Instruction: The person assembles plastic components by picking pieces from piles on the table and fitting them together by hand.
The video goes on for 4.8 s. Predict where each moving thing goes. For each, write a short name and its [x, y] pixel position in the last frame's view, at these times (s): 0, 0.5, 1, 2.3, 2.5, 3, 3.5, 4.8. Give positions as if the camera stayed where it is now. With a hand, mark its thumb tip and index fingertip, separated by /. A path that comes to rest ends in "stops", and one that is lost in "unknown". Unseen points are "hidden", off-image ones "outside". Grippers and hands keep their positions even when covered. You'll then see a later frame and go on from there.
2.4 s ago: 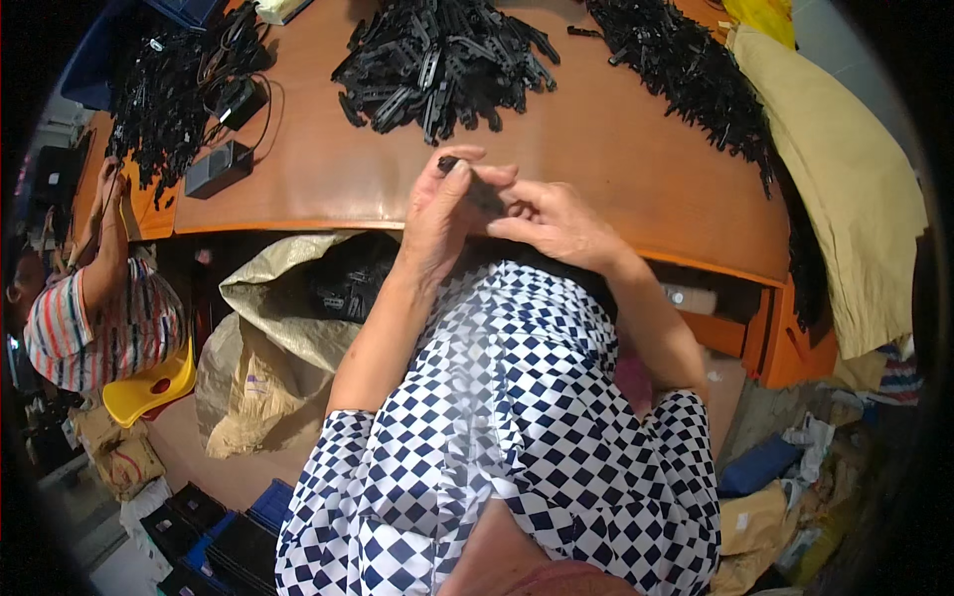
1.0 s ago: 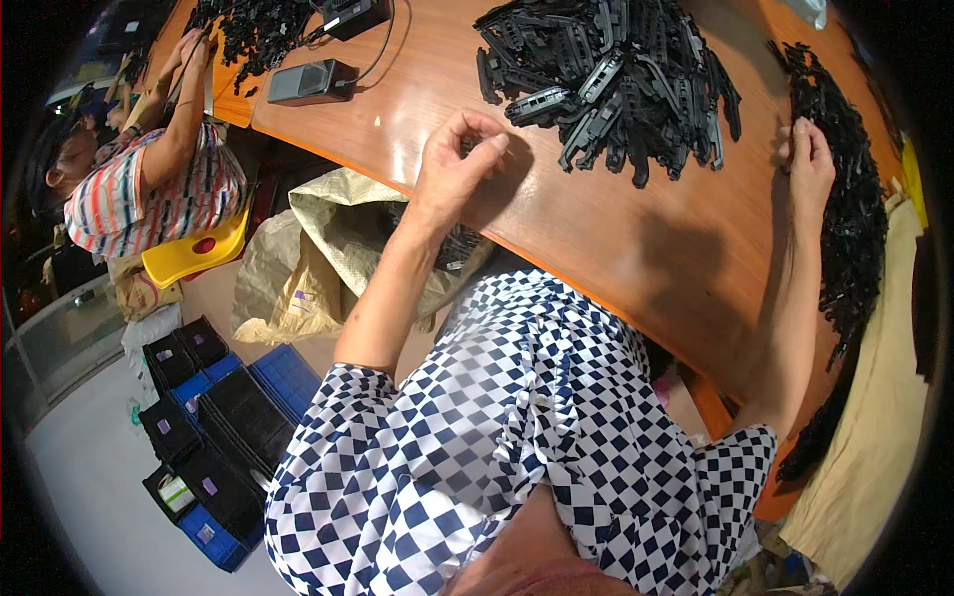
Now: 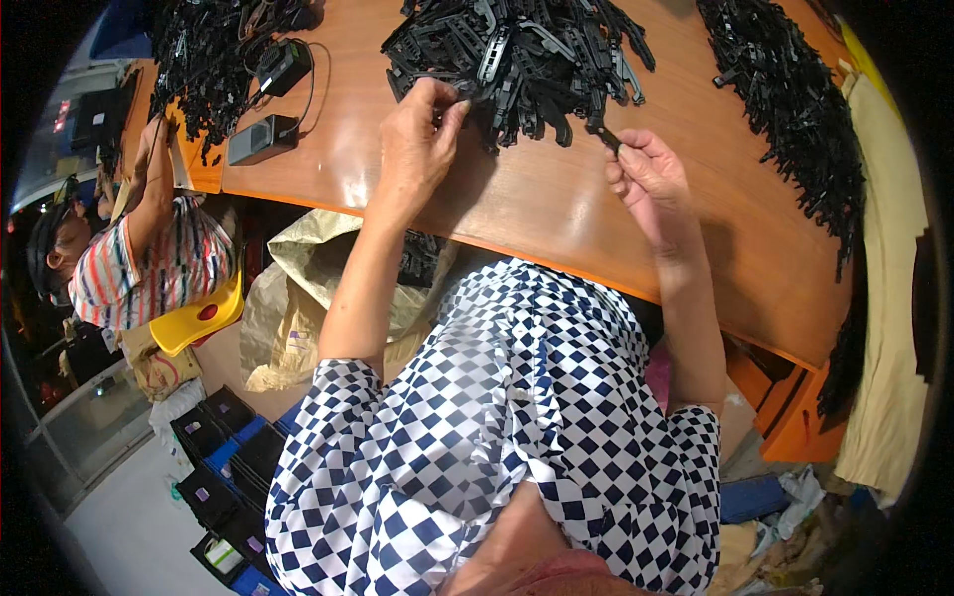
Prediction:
small black plastic lever: [607, 137] [558, 121] [549, 109] [519, 148] [526, 153] [502, 179] hidden hidden
long black plastic housing: [452, 101] [509, 114] [518, 126] [511, 156] [522, 161] [504, 188] hidden hidden
small black plastic lever: hidden hidden hidden hidden hidden hidden [718, 74] [566, 76]
left hand: [464, 106]/[451, 100] [540, 112]/[526, 100] [562, 115]/[560, 104] [491, 147]/[522, 122] [508, 143]/[528, 122] [486, 170]/[496, 161] [390, 196]/[384, 184] [565, 88]/[560, 62]
right hand: [627, 152]/[616, 140] [568, 141]/[564, 120] [568, 145]/[570, 127] [526, 185]/[536, 151] [523, 185]/[541, 149] [524, 206]/[533, 180] [733, 81]/[721, 62] [575, 101]/[583, 87]

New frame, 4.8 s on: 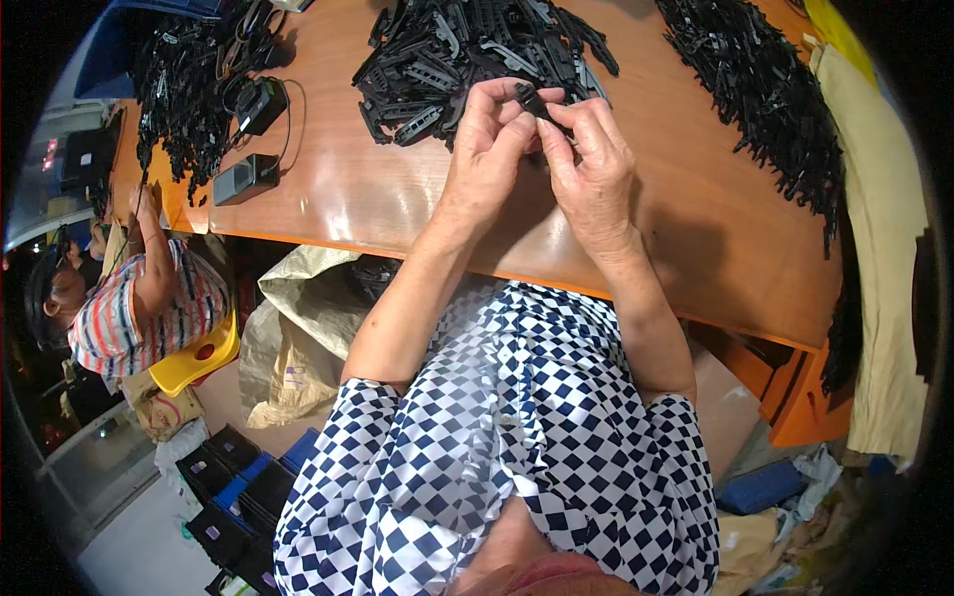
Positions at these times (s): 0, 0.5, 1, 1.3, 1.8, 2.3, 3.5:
small black plastic lever: [534, 103] [567, 125] [575, 139] [401, 153] hidden hidden hidden
long black plastic housing: [510, 116] [562, 130] [577, 145] [409, 165] hidden hidden hidden
small black plastic lever: hidden hidden hidden hidden [750, 100] [587, 114] [556, 130]
long black plastic housing: hidden hidden hidden hidden hidden [438, 71] [544, 140]
left hand: [533, 115]/[526, 89] [571, 123]/[573, 106] [576, 138]/[583, 118] [403, 136]/[407, 137] [435, 83]/[446, 68] [427, 84]/[438, 67] [545, 118]/[547, 101]
right hand: [544, 126]/[551, 112] [567, 157]/[583, 136] [568, 167]/[579, 163] [732, 108]/[751, 108] [746, 105]/[753, 110] [597, 125]/[587, 117] [544, 162]/[572, 132]

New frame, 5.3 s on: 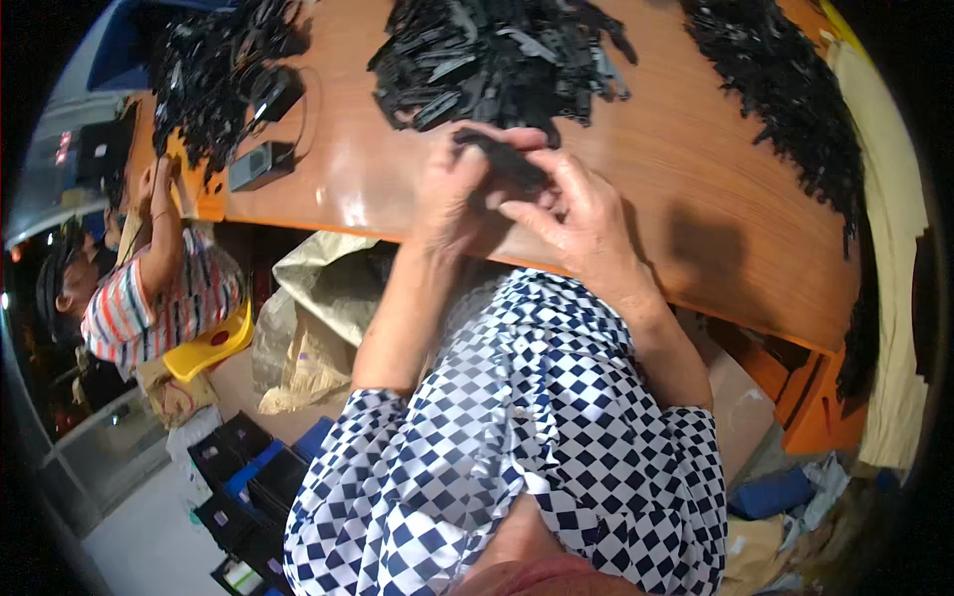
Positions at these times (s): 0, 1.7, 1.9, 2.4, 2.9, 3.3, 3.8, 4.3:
small black plastic lever: hidden [502, 177] [503, 176] [531, 142] [581, 157] [495, 170] hidden hidden
long black plastic housing: hidden [481, 191] [481, 191] [519, 150] [583, 165] [507, 190] hidden hidden
small black plastic lever: hidden hidden hidden hidden hidden hidden [734, 89] [641, 61]
left hand: [468, 156]/[487, 138] [476, 154]/[492, 160] [478, 159]/[490, 171] [539, 157]/[541, 129] [585, 167]/[590, 139] [510, 164]/[515, 166] [414, 124]/[412, 109] [458, 116]/[447, 100]
right hand: [511, 205]/[528, 165] [525, 194]/[513, 183] [521, 196]/[512, 185] [546, 172]/[549, 156] [576, 189]/[596, 165] [686, 166]/[684, 134] [745, 98]/[740, 83] [642, 69]/[638, 54]

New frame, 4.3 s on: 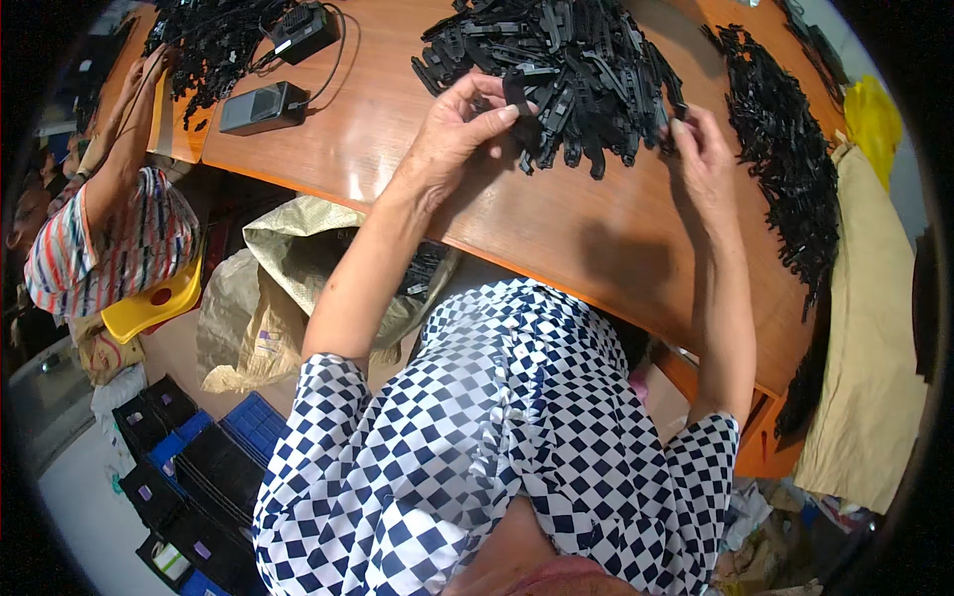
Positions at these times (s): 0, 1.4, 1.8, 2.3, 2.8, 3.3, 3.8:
small black plastic lever: [680, 115] [601, 156] [582, 154] [526, 165] hidden hidden hidden
long black plastic housing: [517, 104] [575, 169] [577, 164] [520, 171] hidden hidden hidden
small black plastic lever: hidden [666, 120] [666, 120] [666, 120] [666, 120] [646, 112] [660, 117]
left hand: [517, 111]/[510, 93] [613, 175]/[602, 151] [596, 168]/[597, 148] [539, 180]/[545, 157] [397, 184]/[391, 165] [575, 83]/[595, 79] [580, 78]/[597, 63]
right hand: [680, 123]/[679, 109] [611, 182]/[608, 174] [592, 190]/[606, 159] [542, 194]/[546, 180] [656, 133]/[653, 117] [653, 117]/[657, 105] [660, 124]/[658, 123]

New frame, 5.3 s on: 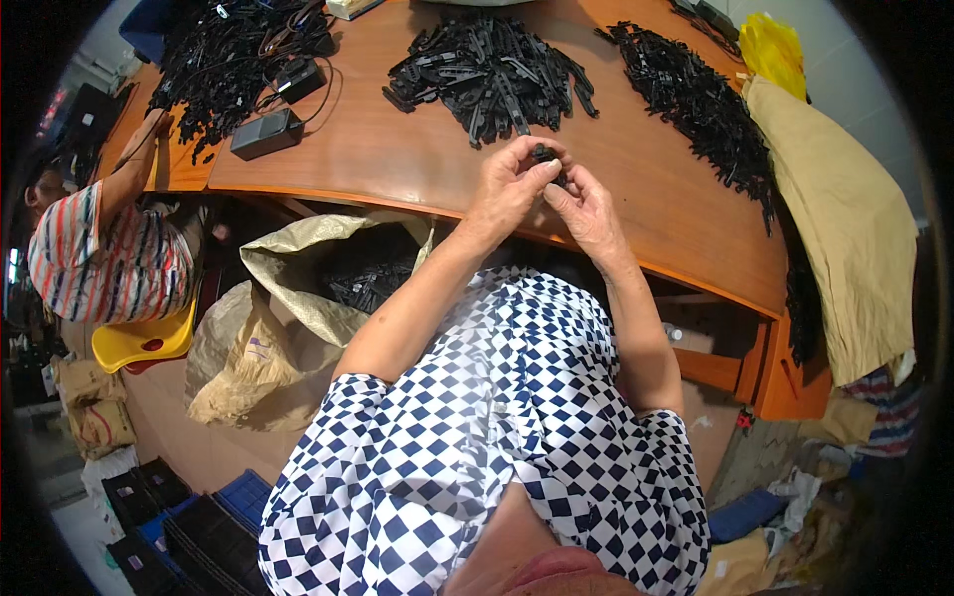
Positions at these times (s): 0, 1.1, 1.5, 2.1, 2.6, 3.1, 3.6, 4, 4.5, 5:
long black plastic housing: hidden [590, 109] [587, 135] stops
long black plastic housing: hidden hidden [443, 82] [483, 123] [497, 150] [501, 171] [493, 179] [495, 183] [502, 179] [503, 193]
small black plastic lever: hidden hidden [662, 114] [632, 102] [528, 148] [526, 161] [518, 170] [515, 167] [506, 172] [506, 185]
left hand: [555, 163]/[561, 152] [458, 88]/[458, 82] [451, 96]/[442, 84] [471, 127]/[478, 113] [498, 148]/[504, 137] [523, 167]/[513, 143] [517, 178]/[512, 158] [521, 175]/[514, 161] [494, 165]/[503, 150] [489, 181]/[502, 165]
right hand: [547, 186]/[547, 166] [601, 120]/[605, 117] [672, 125]/[666, 113] [628, 109]/[628, 100] [537, 156]/[526, 146] [536, 173]/[527, 166] [533, 182]/[525, 176] [527, 182]/[522, 181] [507, 202]/[521, 176] [507, 203]/[512, 184]

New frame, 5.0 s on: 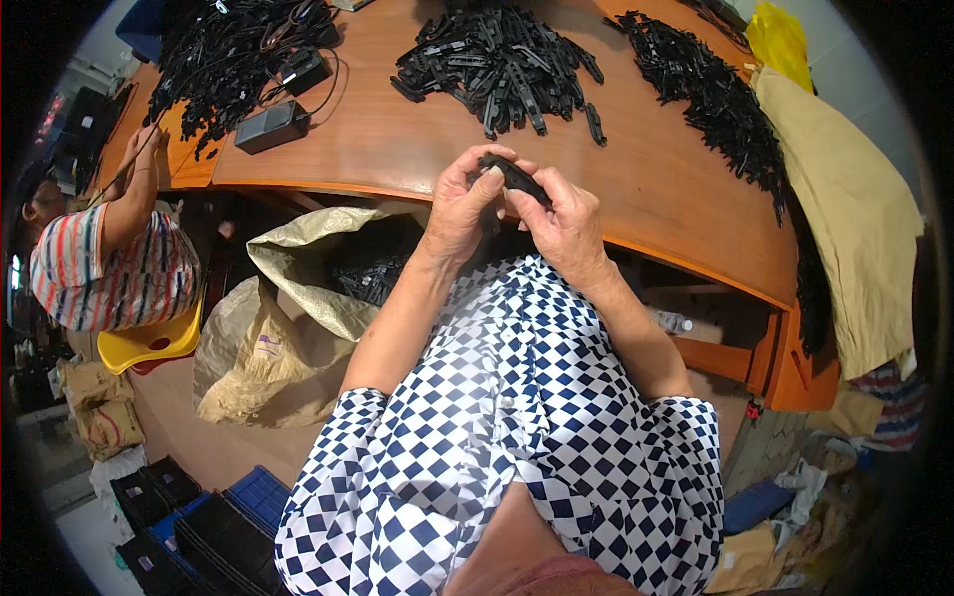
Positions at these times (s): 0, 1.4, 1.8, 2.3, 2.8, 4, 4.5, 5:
long black plastic housing: [511, 182] [469, 214] [373, 224] hidden hidden hidden hidden hidden
small black plastic lever: [514, 174] [468, 208] [371, 219] hidden hidden hidden hidden hidden
left hand: [496, 170]/[509, 154] [454, 205]/[471, 193] [387, 212]/[386, 211] [395, 237]/[386, 232] [426, 238]/[421, 233] [471, 178]/[468, 180] [463, 176]/[458, 180] [447, 183]/[447, 186]
right hand: [515, 192]/[520, 173] [475, 223]/[473, 203] [620, 175]/[615, 174] [652, 189]/[654, 187] [640, 201]/[644, 203] [640, 229]/[644, 235] [631, 229]/[636, 235] [646, 223]/[647, 226]

